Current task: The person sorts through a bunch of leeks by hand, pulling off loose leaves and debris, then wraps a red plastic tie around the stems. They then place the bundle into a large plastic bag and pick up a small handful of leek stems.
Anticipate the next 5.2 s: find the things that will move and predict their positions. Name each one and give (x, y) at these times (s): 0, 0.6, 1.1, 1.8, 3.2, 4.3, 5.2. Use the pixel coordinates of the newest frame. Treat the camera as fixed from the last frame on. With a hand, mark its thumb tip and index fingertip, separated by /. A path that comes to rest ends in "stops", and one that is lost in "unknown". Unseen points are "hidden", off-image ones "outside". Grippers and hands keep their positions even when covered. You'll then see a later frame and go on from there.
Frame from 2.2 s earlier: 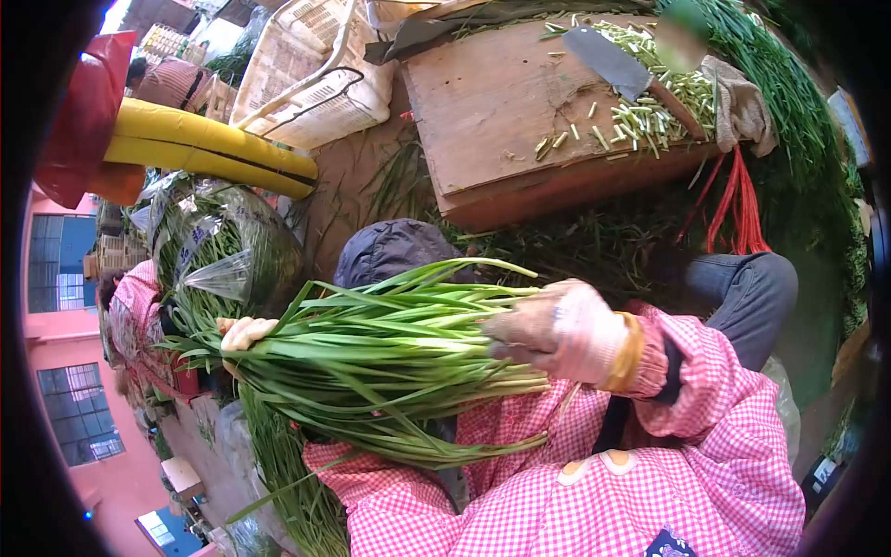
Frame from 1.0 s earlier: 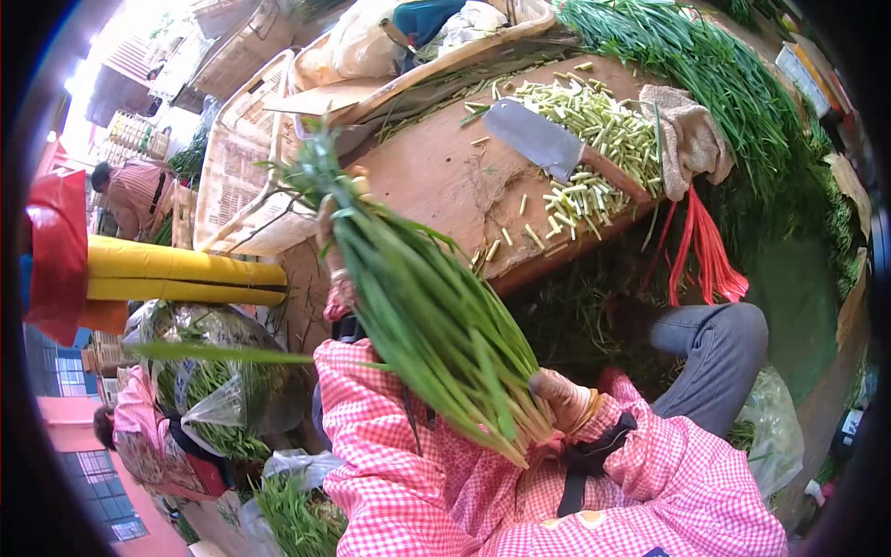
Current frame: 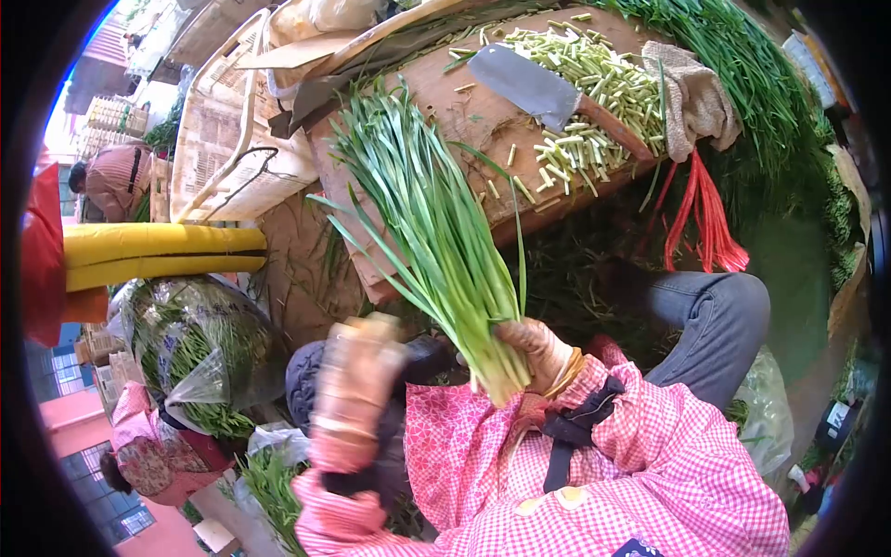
bunch of green leeks: (434, 244) (390, 248) (360, 254) (403, 211) (438, 194) (416, 182) (413, 181)
left hand: (335, 329)/(360, 320) (464, 354)/(480, 317) (398, 384)/(446, 325) (461, 332)/(480, 316) (469, 319)/(482, 300) (503, 326)/(504, 309) (514, 327)/(514, 317)
right hand: (501, 324)/(469, 328) (444, 331)/(474, 276) (447, 178)/(435, 165) (458, 287)/(453, 281) (482, 271)/(485, 255) (463, 284)/(475, 257) (458, 256)/(469, 235)

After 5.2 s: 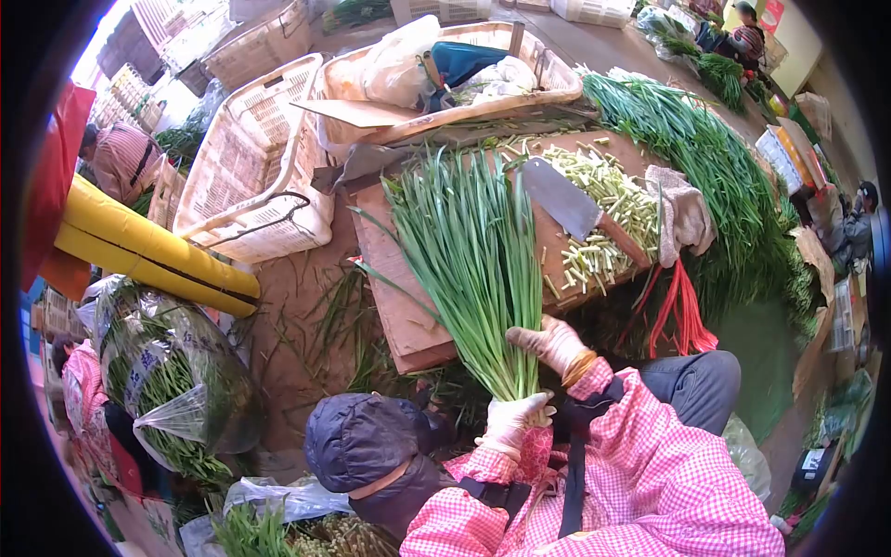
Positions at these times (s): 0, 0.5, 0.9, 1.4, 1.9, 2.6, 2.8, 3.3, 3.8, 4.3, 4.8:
bunch of green leeks: (471, 265) (454, 275) (454, 274) (457, 276) (459, 280) (464, 283) (467, 276) (470, 274) (473, 273) (477, 278) (482, 280)
leek stalk with yellowed leaf: hidden hidden hidden hidden hidden (452, 238) (479, 262) (514, 274) (527, 225) (646, 228) (565, 253)
left hand: (545, 396)/(541, 390) (537, 389)/(534, 382) (536, 392)/(531, 382) (537, 389)/(534, 381) (537, 389)/(534, 381) (537, 389)/(534, 382) (536, 388)/(534, 380) (539, 389)/(539, 383) (537, 389)/(540, 384) (536, 392)/(542, 384) (530, 390)/(545, 367)
right hand: (509, 334)/(509, 319) (441, 207)/(445, 189) (452, 224)/(453, 188) (445, 232)/(453, 218) (438, 256)/(448, 223) (450, 246)/(447, 230) (484, 245)/(481, 233) (527, 214)/(520, 189) (579, 97)/(560, 79) (672, 53)/(637, 35) (577, 195)/(570, 188)

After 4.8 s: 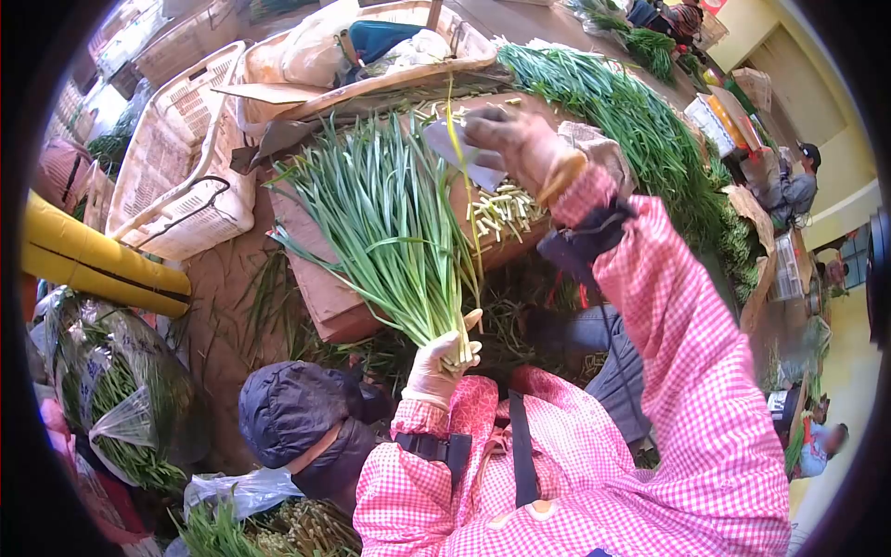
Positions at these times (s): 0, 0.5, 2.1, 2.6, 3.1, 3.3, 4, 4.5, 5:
bunch of green leeks: (390, 230) (400, 227) (393, 233) (396, 235) (397, 231) (397, 234) (404, 222) (389, 216) (380, 207)
leek stalk with yellowed leaf: (465, 188) (484, 238) (468, 293) (485, 286) (545, 315) hidden hidden hidden hidden
left hand: (451, 335)/(464, 314) (451, 334)/(460, 312) (451, 321)/(460, 317) (452, 323)/(460, 319) (443, 321)/(458, 313) (443, 319)/(459, 313) (429, 325)/(456, 300) (464, 343)/(447, 322) (451, 335)/(451, 328)
right hand: (470, 130)/(466, 127) (501, 270)/(494, 272) (458, 336)/(464, 336) (482, 283)/(482, 295) (568, 336)/(577, 331) (480, 407)/(492, 386) (473, 274)/(469, 296) (413, 289)/(440, 266) (408, 290)/(421, 268)

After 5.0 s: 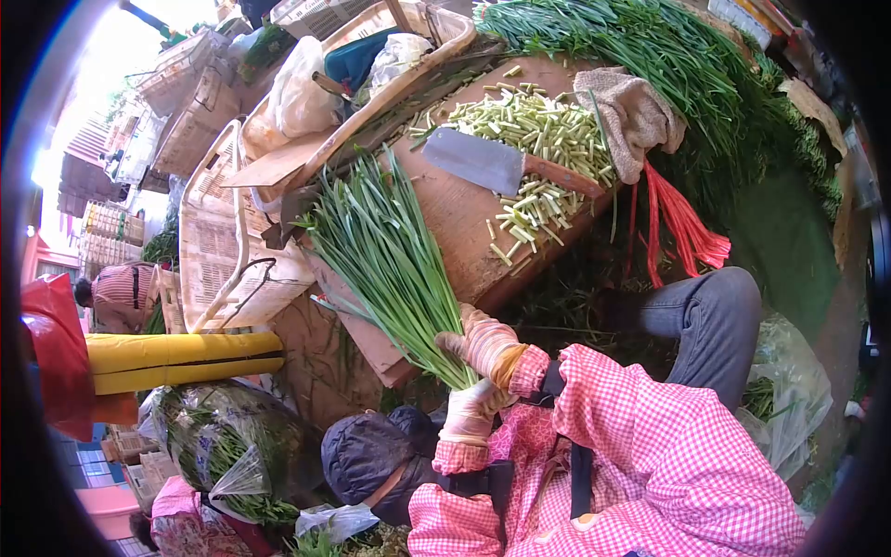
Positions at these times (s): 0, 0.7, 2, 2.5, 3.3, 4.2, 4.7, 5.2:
bunch of green leeks: (390, 265) (413, 264) (417, 269) (422, 265) (418, 268) (322, 293) (199, 271) (165, 304)
red plastic tie: hidden hidden hidden hidden (702, 249) (608, 263) (366, 229) (315, 347)
left hand: (491, 377)/(494, 365) (479, 381)/(478, 361) (475, 383)/(475, 361) (477, 381)/(477, 361) (474, 381)/(479, 364) (361, 412)/(382, 364) (209, 364)/(236, 317) (190, 382)/(206, 325)
right hand: (440, 340)/(455, 307) (713, 142)/(705, 144) (695, 282)/(694, 287) (667, 292)/(664, 272) (687, 281)/(673, 285) (682, 257)/(673, 256) (420, 220)/(421, 216) (358, 349)/(361, 345)

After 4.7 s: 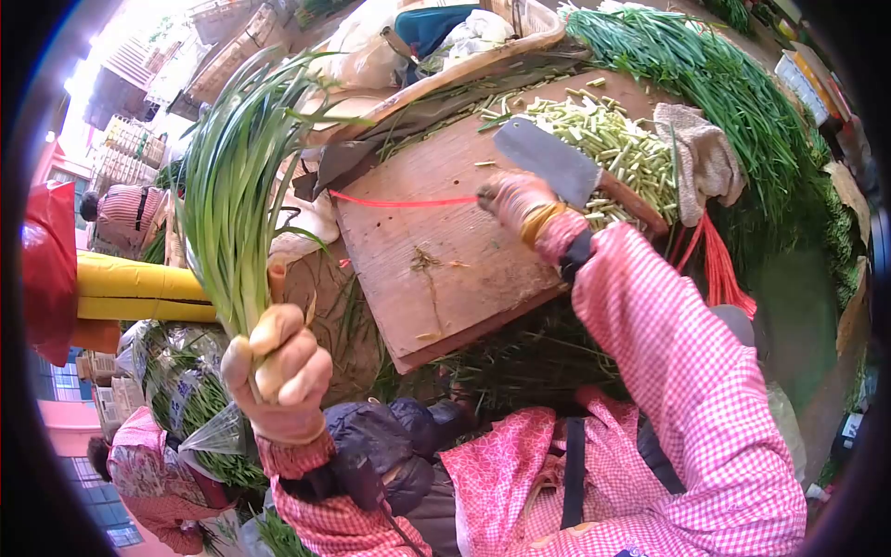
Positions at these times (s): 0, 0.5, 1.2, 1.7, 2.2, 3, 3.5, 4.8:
bunch of green leeks: (234, 209) (177, 235) (404, 206) (408, 217) (420, 221) (407, 232) stops
red plastic tie: (425, 203) (345, 319) (408, 278) (388, 286) (372, 292) stops
left hand: (225, 334)/(271, 278) (193, 350)/(226, 278) (451, 311)/(468, 312) (454, 318)/(462, 329) (398, 289)/(392, 289) (410, 288)/(402, 277) (434, 307)/(419, 293) (381, 380)/(354, 353)
right hand: (480, 207)/(480, 202) (390, 333)/(391, 328) (491, 249)/(495, 252) (484, 248)/(491, 250) (486, 214)/(498, 202) (460, 268)/(471, 260) (437, 295)/(470, 278) (434, 324)/(439, 320)

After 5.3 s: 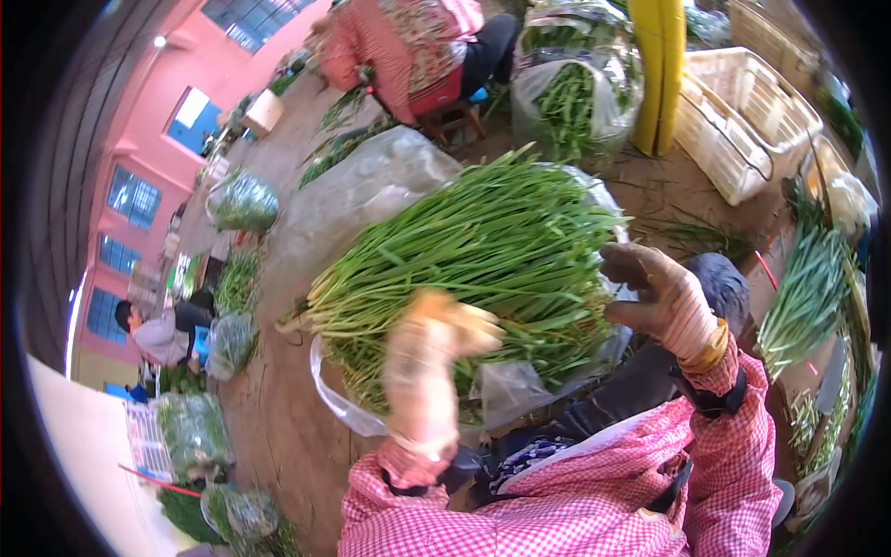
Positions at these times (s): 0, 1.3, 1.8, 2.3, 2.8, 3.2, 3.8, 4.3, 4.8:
handful of leeks: (445, 244) (454, 268) (454, 275) (448, 280) (451, 276) (449, 282) (446, 271) (438, 272) (421, 247)
left hand: (458, 355)/(461, 316) (327, 338)/(325, 328) (315, 321)/(326, 313) (312, 345)/(317, 333) (326, 346)/(313, 327) (315, 349)/(311, 335) (286, 327)/(291, 300) (273, 329)/(292, 286) (355, 304)/(356, 286)
right hand: (612, 317)/(614, 253) (363, 339)/(315, 299) (359, 346)/(319, 302) (345, 336)/(331, 320) (335, 335)/(311, 295) (335, 331)/(302, 304) (337, 329)/(312, 296) (327, 330)/(297, 305) (296, 276)/(277, 220)

